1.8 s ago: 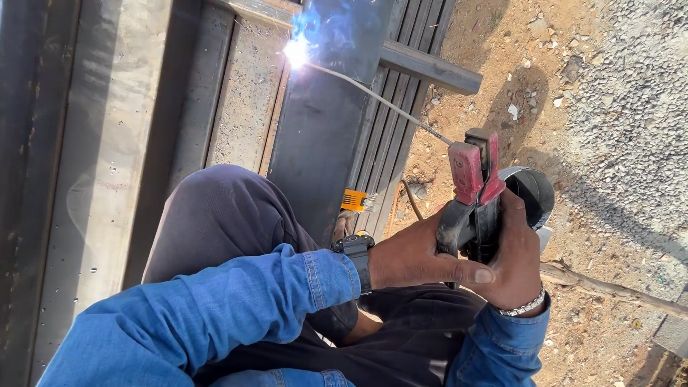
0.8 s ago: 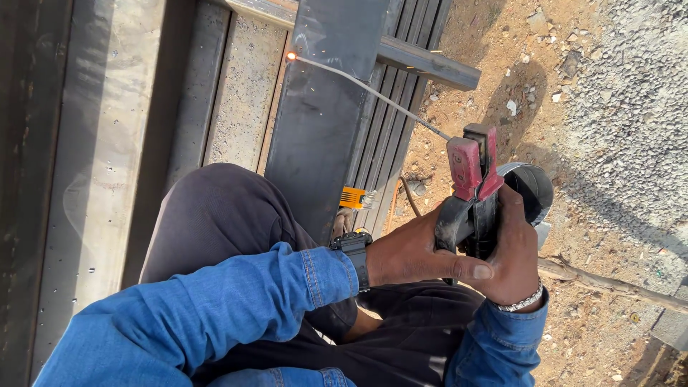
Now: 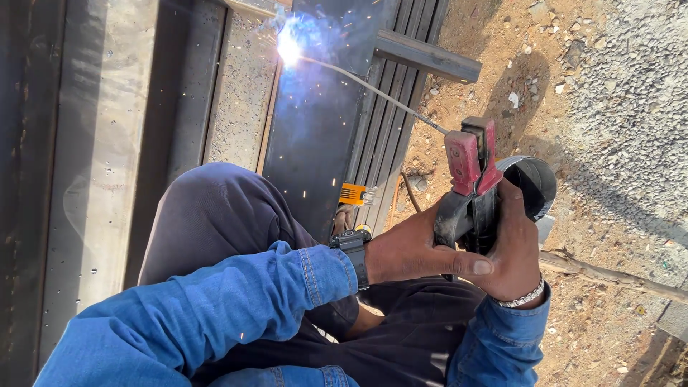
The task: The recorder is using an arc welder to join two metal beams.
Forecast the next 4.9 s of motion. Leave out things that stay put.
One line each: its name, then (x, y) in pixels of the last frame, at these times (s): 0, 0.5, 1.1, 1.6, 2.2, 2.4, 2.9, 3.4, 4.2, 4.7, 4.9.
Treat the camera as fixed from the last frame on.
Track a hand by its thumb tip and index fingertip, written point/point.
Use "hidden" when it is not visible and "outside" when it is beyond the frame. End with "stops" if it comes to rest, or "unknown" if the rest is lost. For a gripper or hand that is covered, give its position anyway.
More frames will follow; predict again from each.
left hand: (488, 270)/(484, 195) (480, 271)/(489, 195) (487, 271)/(484, 194) (485, 276)/(485, 196) (483, 268)/(476, 199) (484, 267)/(475, 201) (475, 263)/(476, 196) (485, 262)/(480, 196) (473, 262)/(472, 197) (481, 262)/(473, 197) (481, 261)/(470, 195)

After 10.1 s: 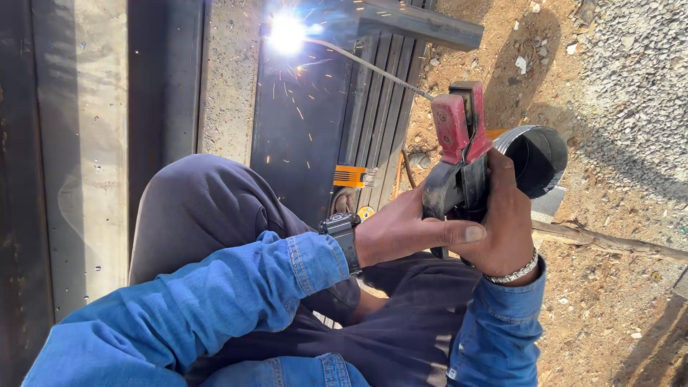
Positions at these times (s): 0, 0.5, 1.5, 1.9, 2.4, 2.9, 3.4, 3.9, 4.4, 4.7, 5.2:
left hand: (483, 236)/(475, 173) (480, 235)/(477, 175) (478, 232)/(478, 181) (478, 231)/(480, 178) (481, 237)/(481, 178) (473, 234)/(482, 179) (471, 233)/(483, 182) (471, 230)/(484, 180) (480, 236)/(476, 172) (476, 235)/(477, 176) (475, 232)/(480, 178)

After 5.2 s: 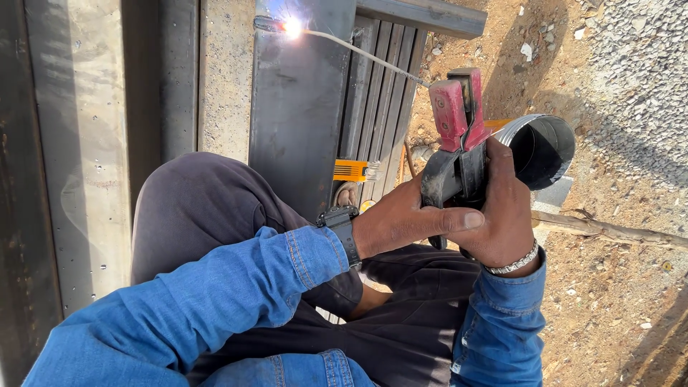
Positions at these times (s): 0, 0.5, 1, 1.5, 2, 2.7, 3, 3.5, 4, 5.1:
left hand: (479, 221)/(482, 170) (478, 219)/(479, 168) (479, 219)/(480, 169) (474, 218)/(484, 170) (469, 215)/(482, 172) (468, 214)/(477, 170) (476, 213)/(476, 171) (469, 212)/(477, 164) (475, 212)/(480, 168) (462, 211)/(474, 172)

